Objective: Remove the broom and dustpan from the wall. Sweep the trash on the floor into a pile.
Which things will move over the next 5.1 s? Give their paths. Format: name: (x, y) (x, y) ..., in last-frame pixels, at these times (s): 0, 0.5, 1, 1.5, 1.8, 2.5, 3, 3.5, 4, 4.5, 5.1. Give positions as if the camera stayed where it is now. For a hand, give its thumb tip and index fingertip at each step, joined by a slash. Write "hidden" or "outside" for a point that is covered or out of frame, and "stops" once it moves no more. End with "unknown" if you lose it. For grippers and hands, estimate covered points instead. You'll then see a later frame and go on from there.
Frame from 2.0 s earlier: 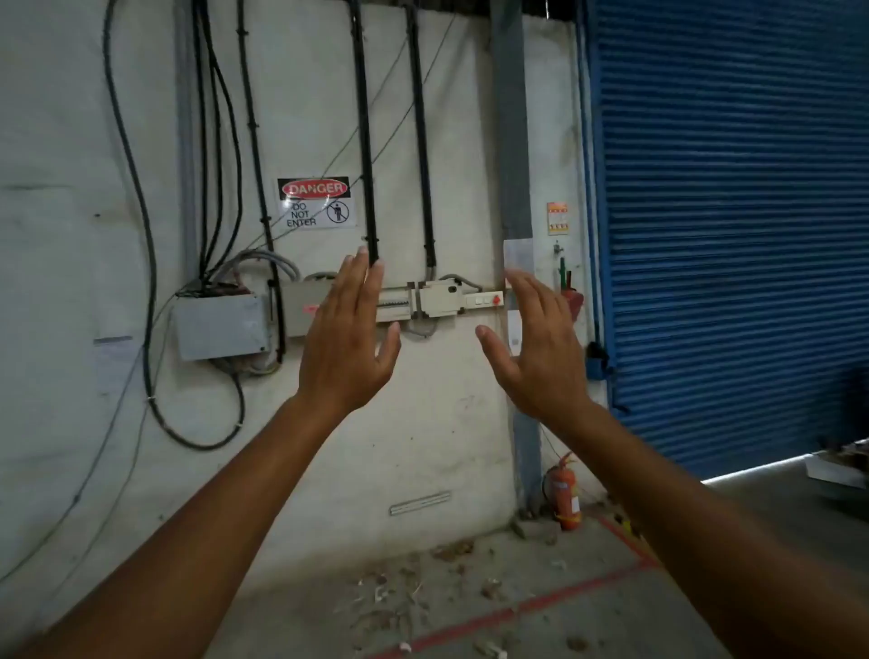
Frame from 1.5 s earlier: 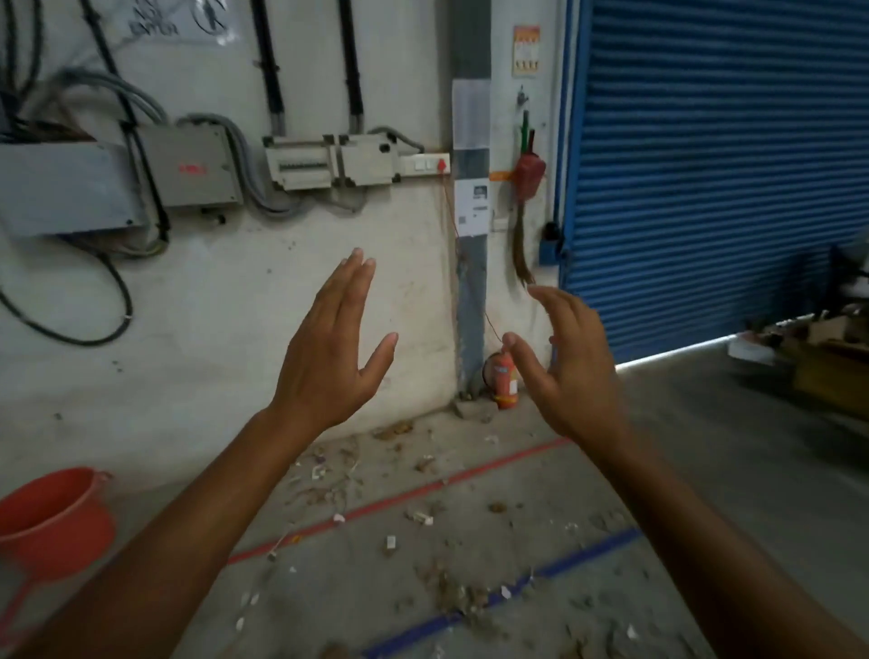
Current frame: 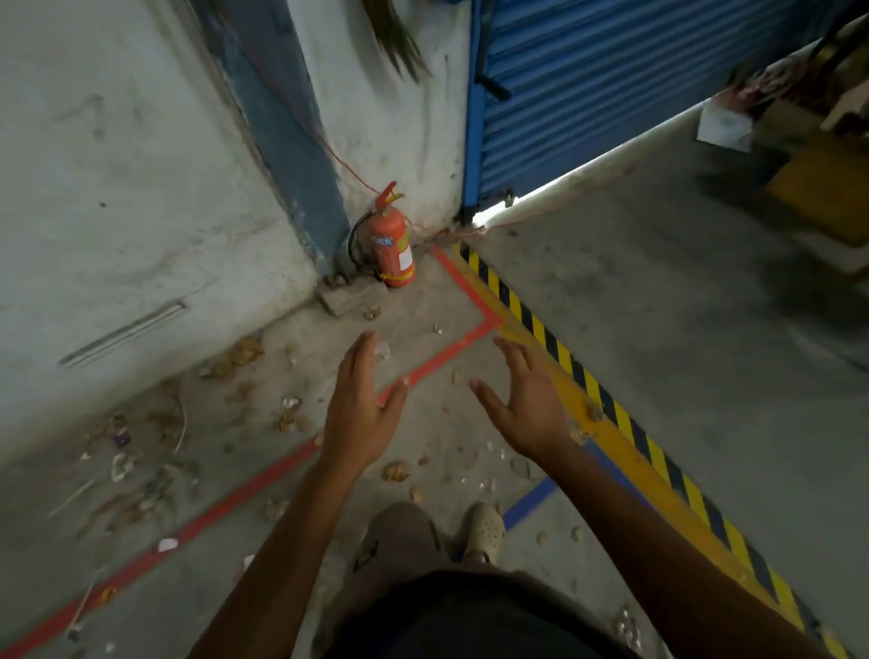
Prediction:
red plastic dustpan: hidden hidden hidden hidden outside outside outside outside outside outside (638, 148)
grass broom with green handle: (391, 30) (391, 30) (391, 30) (391, 30) (391, 30) (391, 30) outside outside outside outside (566, 66)
left hand: (404, 376)/(373, 330) (391, 41)/outside outside outside outside outside unknown
right hand: (473, 374)/(498, 335) (455, 39)/(477, 15) outside outside outside outside outside outside outside outside (564, 39)/(549, 63)

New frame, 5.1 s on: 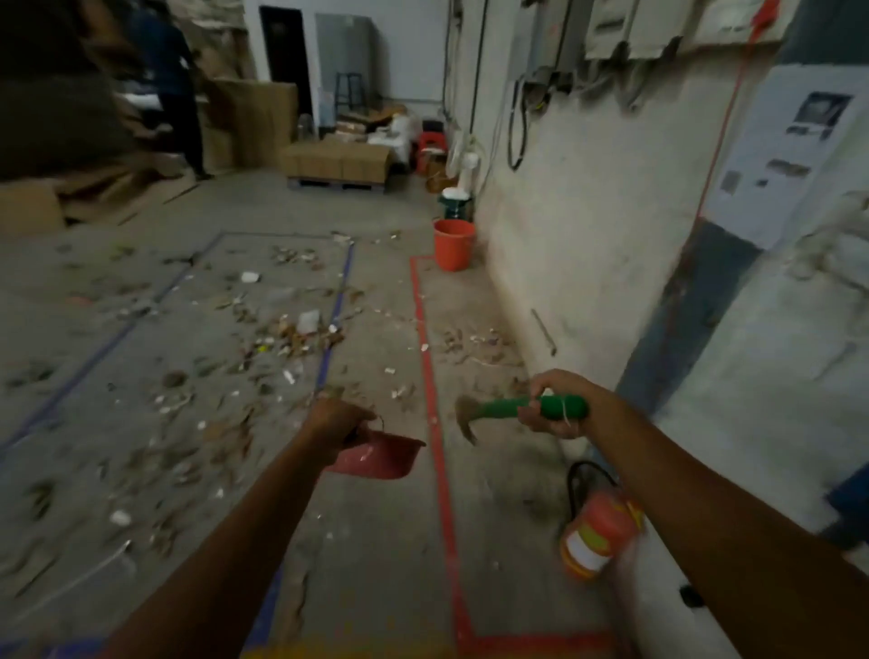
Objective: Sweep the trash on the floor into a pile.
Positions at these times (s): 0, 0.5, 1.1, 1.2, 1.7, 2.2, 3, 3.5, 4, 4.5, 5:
red plastic dustpan: (377, 455) outside outside outside outside outside outside outside outside (382, 588) (388, 550)
grass broom with green handle: (497, 409) (406, 512) (380, 647) (369, 657) outside outside (362, 592) (383, 557) (445, 633) (465, 532) (531, 567)
left hand: (373, 423)/(366, 422) outside outside outside outside outside outside outside outside (398, 588)/(406, 602) (406, 545)/(410, 561)
right hand: (525, 406)/(521, 412) (442, 532)/(443, 556) outside outside outside outside (410, 590)/(428, 597) (422, 565)/(434, 570) (504, 621)/(516, 626) (510, 559)/(520, 573) (550, 591)/(551, 607)

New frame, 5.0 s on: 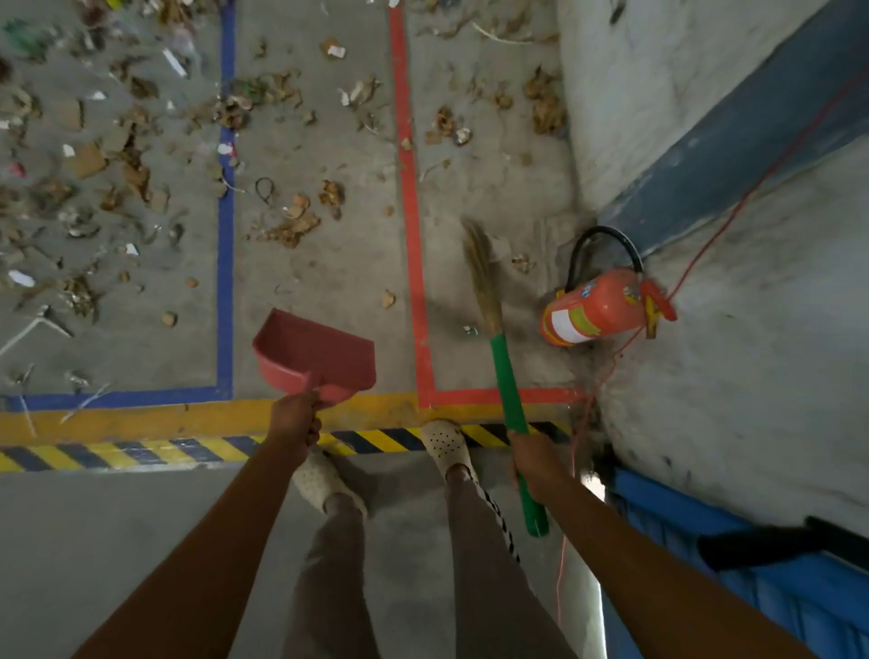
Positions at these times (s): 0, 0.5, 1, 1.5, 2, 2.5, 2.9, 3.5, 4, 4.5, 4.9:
red plastic dustpan: (314, 359) (236, 337) (234, 307) (253, 317) (201, 346) (68, 406) (29, 431) outside outside outside outside
grass broom with green handle: (501, 356) (351, 351) (431, 309) (388, 318) (408, 322) (164, 316) (228, 352) outside (84, 288) outside (21, 335)
left hand: (318, 381)/(324, 401) (235, 364)/(239, 374) (231, 329)/(243, 330) (247, 340)/(259, 340) (200, 365)/(212, 370) (79, 421)/(84, 445) (43, 443)/(52, 464) outside outside outside outside/(4, 505)
right hand: (509, 436)/(506, 456) (368, 430)/(366, 440) (422, 389)/(422, 410) (424, 397)/(429, 412) (404, 394)/(396, 402) (230, 392)/(244, 393) (265, 422)/(254, 432) (92, 382)/(123, 373) (154, 302)/(160, 305) (82, 292)/(114, 292) (94, 321)/(99, 321)

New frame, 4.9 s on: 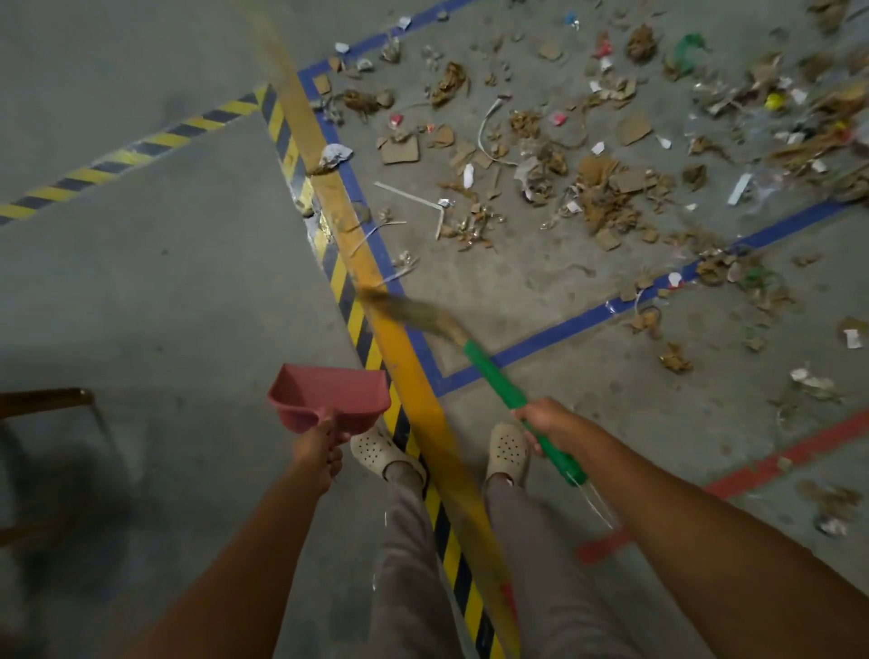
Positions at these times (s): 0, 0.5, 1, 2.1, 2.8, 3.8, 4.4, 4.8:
red plastic dustpan: (329, 398) (268, 371) (169, 352) (235, 200) (217, 146) (120, 98) (123, 51) (174, 3)
grass broom with green handle: (478, 357) (389, 320) (334, 308) (392, 153) (289, 126) (215, 66) (229, 1) (275, 11)
crumpled white paper: (335, 155) (335, 155) (335, 155) (291, 70) (425, 40) stops
left hand: (332, 410)/(340, 432) (272, 404)/(277, 411) (190, 392)/(186, 396) (237, 243)/(233, 242) (217, 187)/(214, 187) (115, 128)/(110, 134) (116, 86)/(110, 88) (162, 36)/(154, 35)
right hand: (517, 416)/(523, 430) (424, 411)/(430, 428) (355, 365)/(352, 375) (406, 214)/(407, 229) (314, 185)/(318, 196) (231, 112)/(228, 119) (230, 67)/(231, 88) (275, 58)/(270, 64)

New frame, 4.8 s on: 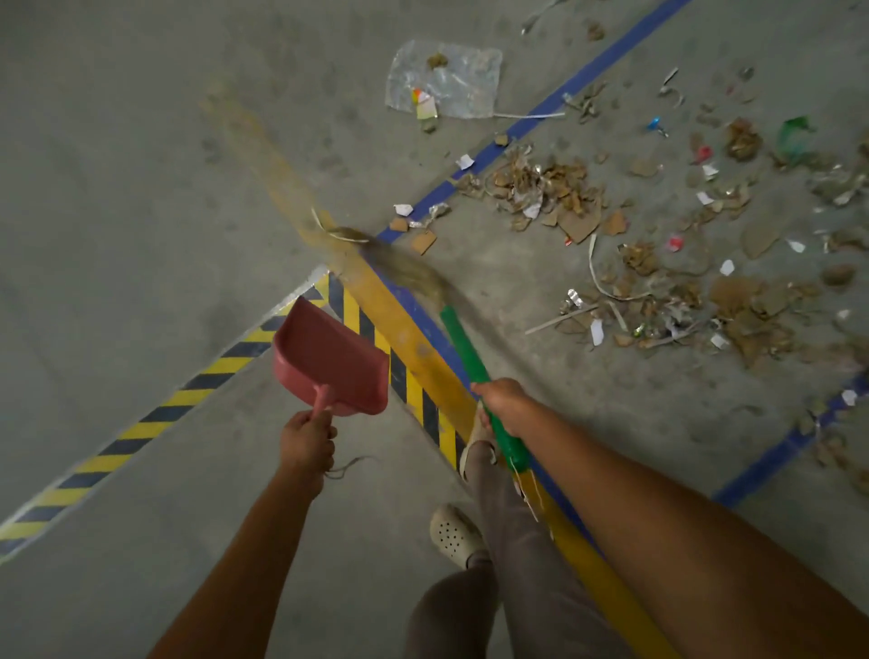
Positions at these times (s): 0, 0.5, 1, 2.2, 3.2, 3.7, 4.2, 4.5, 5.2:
red plastic dustpan: (330, 359) (376, 257) (309, 278) (257, 183) (420, 64) (367, 77) (401, 225) (531, 271) (559, 314)
grass broom with green handle: (452, 323) (557, 237) (436, 305) (438, 177) (632, 116) (510, 134) (520, 356) (716, 398) (633, 444)
crumpled white paper: (534, 204) (606, 136) (651, 150) stops
left hand: (329, 409)/(326, 421) (366, 306)/(360, 321) (304, 307)/(292, 329) (251, 216)/(230, 239) (391, 102)/(379, 114) (343, 108)/(329, 125) (389, 241)/(367, 260) (508, 288)/(486, 303) (537, 327)/(517, 341)
right hand: (471, 386)/(476, 404) (554, 348)/(554, 371) (450, 381)/(455, 401) (428, 279)/(432, 304) (550, 213)/(543, 240) (464, 239)/(462, 266) (498, 441)/(498, 445) (652, 467)/(634, 484) (624, 527)/(631, 555)

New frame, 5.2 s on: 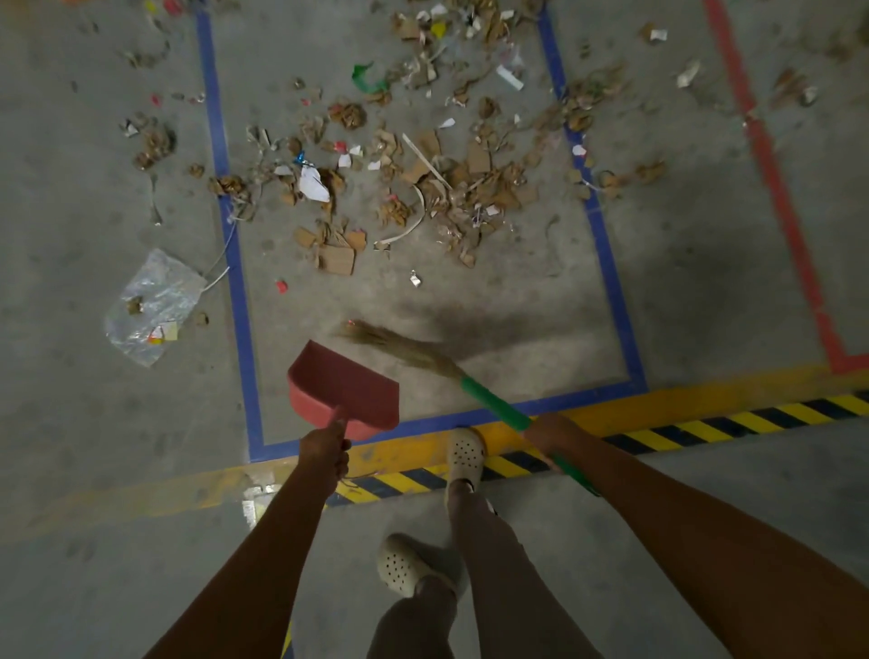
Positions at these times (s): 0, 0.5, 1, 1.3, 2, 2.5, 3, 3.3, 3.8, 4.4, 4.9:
red plastic dustpan: (344, 390) (329, 355) (196, 435) (87, 514) (11, 509) outside (2, 387) (16, 320) outside outside outside
grass broom with green handle: (472, 387) (518, 256) (283, 328) (129, 429) (140, 341) (18, 363) (131, 263) (180, 157) (10, 272) (68, 185) (44, 294)
clear plastic bag: (153, 306) (153, 306) (153, 306) (153, 306) (153, 306) (153, 306) (125, 248) (104, 179) (104, 179) (87, 114) (83, 98)
left hand: (344, 412)/(343, 437) (332, 383)/(330, 408) (209, 459)/(213, 489) (106, 531)/(117, 558) (27, 528)/(33, 550) outside/(7, 517) (13, 408)/(19, 414) (18, 345)/(32, 360) outside outside outside
right hand: (528, 432)/(541, 448) (529, 351)/(532, 372) (354, 415)/(373, 430) (222, 483)/(241, 484) (174, 408)/(180, 430) (89, 420)/(109, 434) (164, 316)/(162, 332) (189, 247)/(197, 272) (60, 330)/(79, 346) (81, 257)/(74, 275) (79, 354)/(68, 374)

